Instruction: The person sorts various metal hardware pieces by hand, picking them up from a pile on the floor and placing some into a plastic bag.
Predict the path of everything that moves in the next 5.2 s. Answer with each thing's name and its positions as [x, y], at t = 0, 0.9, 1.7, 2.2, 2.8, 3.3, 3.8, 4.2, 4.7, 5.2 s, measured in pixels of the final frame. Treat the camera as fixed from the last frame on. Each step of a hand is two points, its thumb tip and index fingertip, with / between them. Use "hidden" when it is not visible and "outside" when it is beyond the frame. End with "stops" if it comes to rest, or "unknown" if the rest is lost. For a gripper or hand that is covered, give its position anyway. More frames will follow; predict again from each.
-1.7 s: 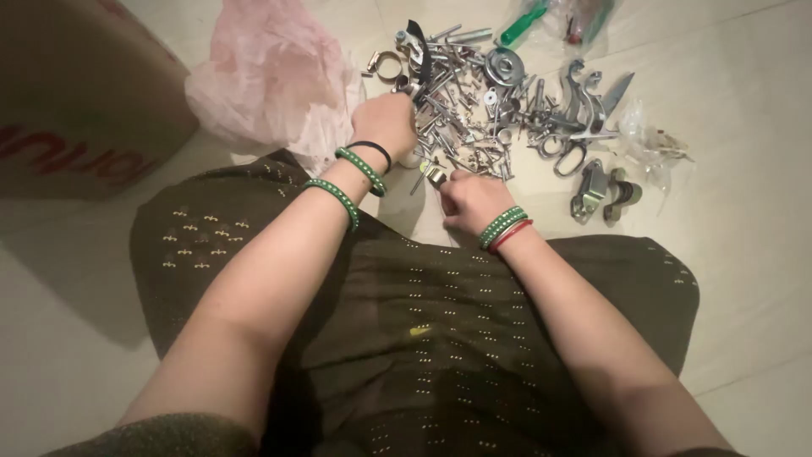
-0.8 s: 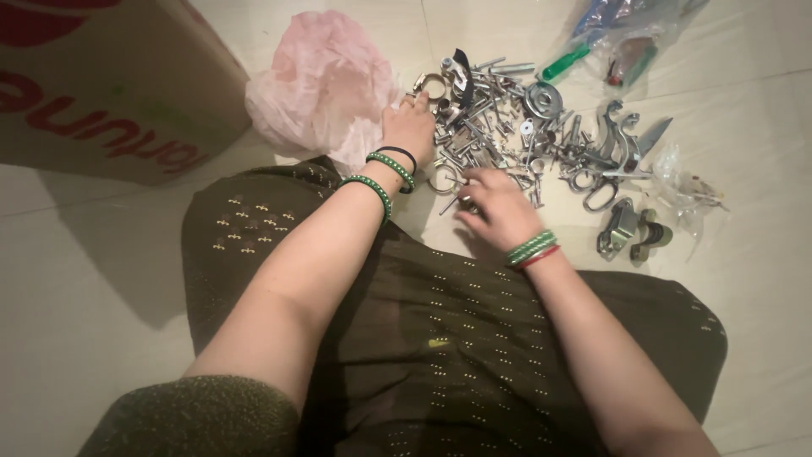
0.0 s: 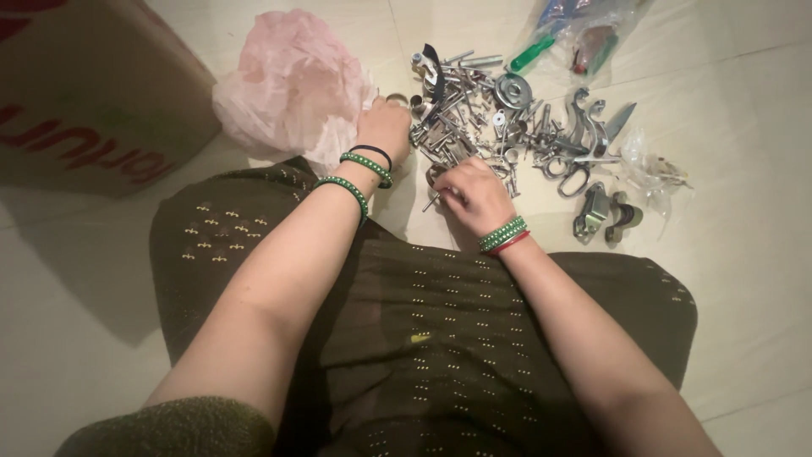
brass-toned hose clamp: [397, 104] [433, 91] [470, 114] [484, 140] [498, 118] [506, 110] [459, 119] [468, 127] [474, 142] [479, 135]
large steel hose clamp: [439, 175] [515, 138] [507, 139] [496, 155] [502, 160] [496, 163] [490, 147] [494, 133] [479, 134] [481, 140]
left hand: [397, 133]/[402, 125] [419, 78]/[439, 70] [457, 109]/[473, 99] [475, 145]/[495, 130] [478, 126]/[493, 100] [488, 115]/[505, 105] [452, 112]/[462, 117] [461, 119]/[467, 128] [476, 132]/[478, 142] [472, 140]/[471, 139]
right hand: [445, 193]/[440, 186] [532, 144]/[537, 118] [518, 131]/[513, 118] [499, 140]/[494, 131] [517, 138]/[500, 140] [505, 139]/[492, 143] [500, 148]/[492, 124] [499, 142]/[502, 111] [486, 144]/[490, 134] [466, 161]/[495, 104]

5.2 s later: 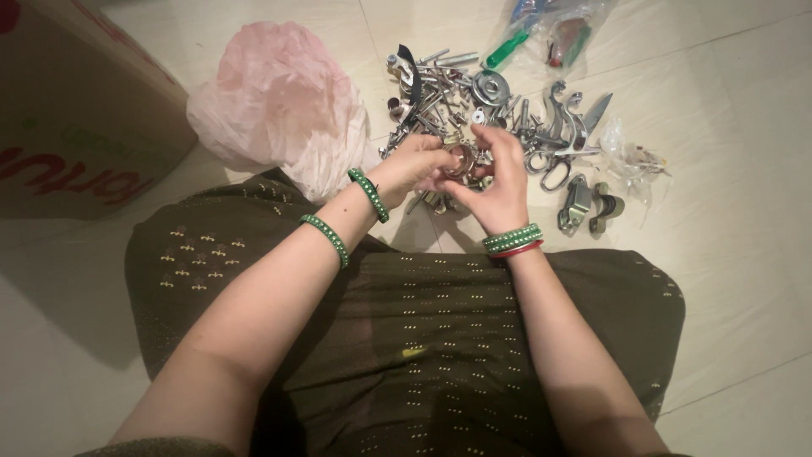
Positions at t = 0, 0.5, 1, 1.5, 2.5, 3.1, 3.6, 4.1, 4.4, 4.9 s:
brass-toned hose clamp: [461, 160] [459, 156] [457, 161] [423, 124] [428, 143] [443, 161] hidden hidden hidden hidden
large steel hose clamp: [464, 161] [462, 158] [459, 163] [425, 125] hidden hidden hidden hidden hidden hidden
small steel hose clamp: [464, 202] [464, 202] [464, 202] [464, 202] [463, 181] [459, 159] [457, 161] stops
left hand: [455, 161]/[455, 158] [452, 130]/[461, 154] [457, 157]/[456, 161] [424, 112]/[425, 123] [441, 135]/[434, 150] [452, 145]/[439, 158] [451, 152]/[439, 161] [447, 156]/[440, 161] [450, 156]/[442, 161] [452, 160]/[446, 162]
right hand: [450, 184]/[476, 127] [452, 178]/[473, 140] [452, 184]/[463, 140] [474, 163]/[488, 143] [459, 179]/[466, 175] [469, 160]/[466, 160] [465, 165]/[462, 165] [448, 177]/[455, 170] stops

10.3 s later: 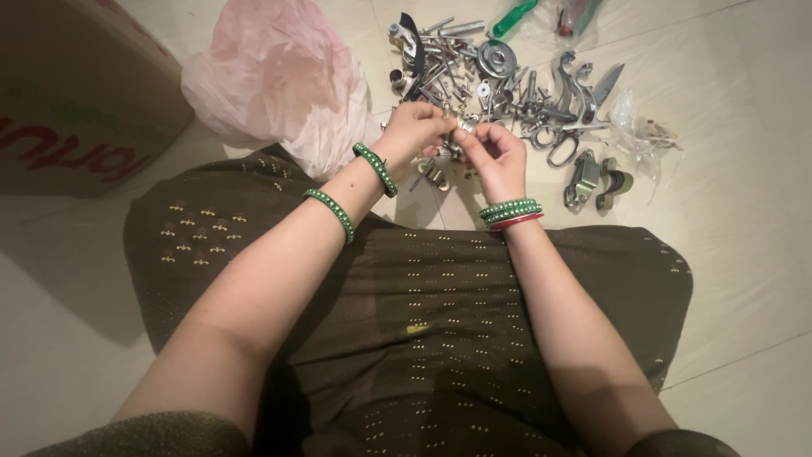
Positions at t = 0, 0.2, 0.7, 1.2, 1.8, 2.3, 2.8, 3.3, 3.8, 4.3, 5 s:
right hand: [462, 136]/[466, 141] [466, 134]/[467, 140] [455, 142]/[465, 143] [458, 143]/[473, 126] [449, 148]/[469, 128] [449, 150]/[464, 127] [449, 149]/[464, 128] [452, 150]/[465, 128] [450, 151]/[465, 128] [459, 138]/[474, 117] [460, 139]/[479, 106]

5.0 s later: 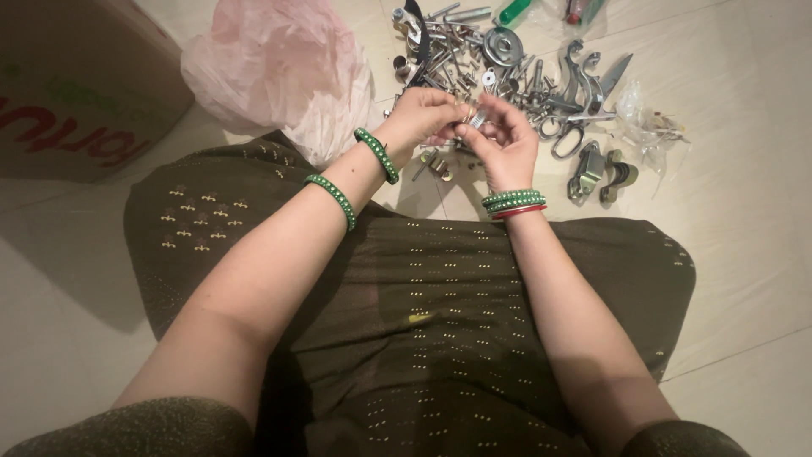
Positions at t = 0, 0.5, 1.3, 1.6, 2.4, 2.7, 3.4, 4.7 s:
brass-toned hose clamp: [467, 114] [469, 114] [461, 119] [460, 121] [457, 127] [467, 131] [469, 119] [462, 108]
small steel hose clamp: [477, 119] [479, 124] [472, 126] [471, 128] [469, 132] [471, 136] [477, 119] [487, 113]
left hand: [466, 107]/[461, 118] [462, 101]/[466, 112] [455, 95]/[449, 118] [457, 94]/[460, 114] [458, 102]/[452, 113] [470, 121]/[457, 111] [468, 111]/[470, 115] [447, 99]/[457, 116]
right hand: [465, 129]/[484, 96] [464, 129]/[479, 101] [455, 134]/[468, 106] [450, 136]/[463, 106] [450, 140]/[462, 114] [451, 141]/[462, 110] [463, 132]/[478, 98] [470, 125]/[476, 122]

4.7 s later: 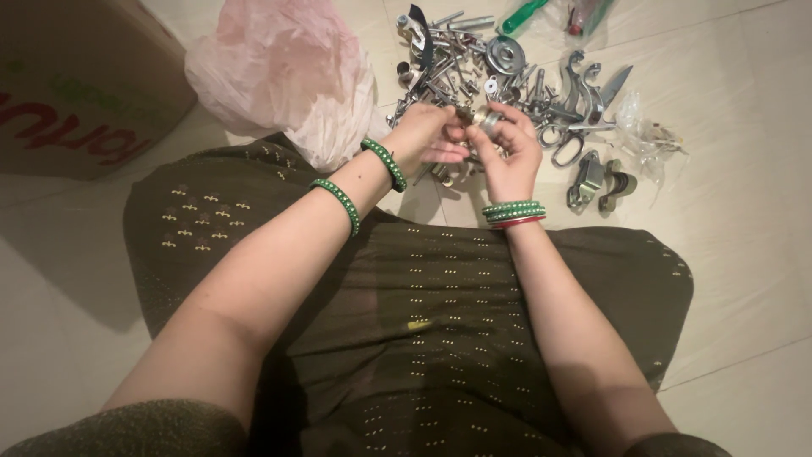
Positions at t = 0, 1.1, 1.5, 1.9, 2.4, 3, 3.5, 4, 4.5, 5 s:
brass-toned hose clamp: [466, 116] [457, 130] [466, 134] [505, 150] [651, 159] [683, 136] [665, 131] [639, 126] [650, 123] [650, 123]
large steel hose clamp: [483, 117] [468, 129] [474, 134] [519, 148] [652, 163] [682, 141] [666, 134] [640, 129] [651, 127] [651, 127]
small steel hose clamp: [491, 122] [473, 127] [481, 137] [524, 149] [653, 165] [681, 144] [664, 137] [658, 133] [650, 128] [650, 128]
small clear plastic bag of hardware: [650, 137] [650, 137] [650, 137] [650, 137] [650, 137] [650, 137] [650, 137] [696, 127] [704, 123] [702, 120]
left hand: [451, 106]/[461, 124] [458, 115]/[463, 129] [459, 119]/[464, 132] [484, 135]/[485, 150] [472, 132]/[477, 135] [469, 135]/[474, 134] [475, 141]/[477, 141] [473, 138]/[478, 137] [470, 135]/[475, 132] [465, 143]/[465, 136]
right hand: [475, 133]/[480, 130] [455, 148]/[466, 142] [462, 152]/[472, 145] [513, 147]/[519, 150] [637, 156]/[639, 164] [654, 141]/[670, 145] [640, 139]/[650, 139] [612, 141]/[616, 136] [644, 118]/[645, 112] [567, 129]/[566, 101]

